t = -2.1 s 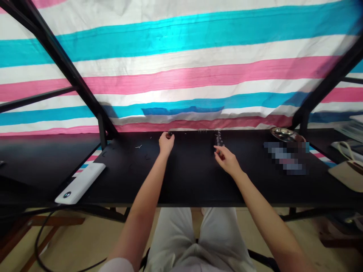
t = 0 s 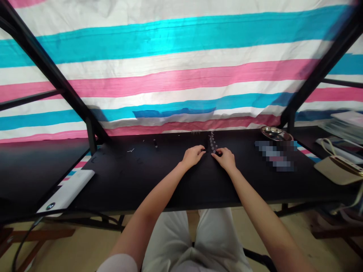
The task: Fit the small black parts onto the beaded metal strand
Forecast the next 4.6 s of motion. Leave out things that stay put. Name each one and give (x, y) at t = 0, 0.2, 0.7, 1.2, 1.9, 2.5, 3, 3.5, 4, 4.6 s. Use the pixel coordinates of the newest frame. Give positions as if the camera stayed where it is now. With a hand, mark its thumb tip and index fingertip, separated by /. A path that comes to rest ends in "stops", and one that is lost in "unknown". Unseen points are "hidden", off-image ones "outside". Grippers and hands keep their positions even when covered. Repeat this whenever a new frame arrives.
small black part: (204, 150) (195, 147) (188, 146) (183, 153) (189, 159) (191, 155) (170, 143) (161, 143) stops
left hand: (204, 152)/(205, 149) (197, 149)/(196, 147) (183, 148)/(182, 146) (178, 156)/(178, 153) (186, 162)/(185, 160) (157, 147)/(160, 150) (146, 149)/(149, 152) stops
right hand: (213, 153)/(216, 152) (213, 152)/(215, 152) (197, 153)/(196, 152) (191, 157)/(193, 155) (189, 163)/(189, 158) (191, 161)/(192, 159) (169, 148)/(173, 149) (160, 146)/(161, 146) (160, 148)/(162, 148) (162, 149)/(164, 148)

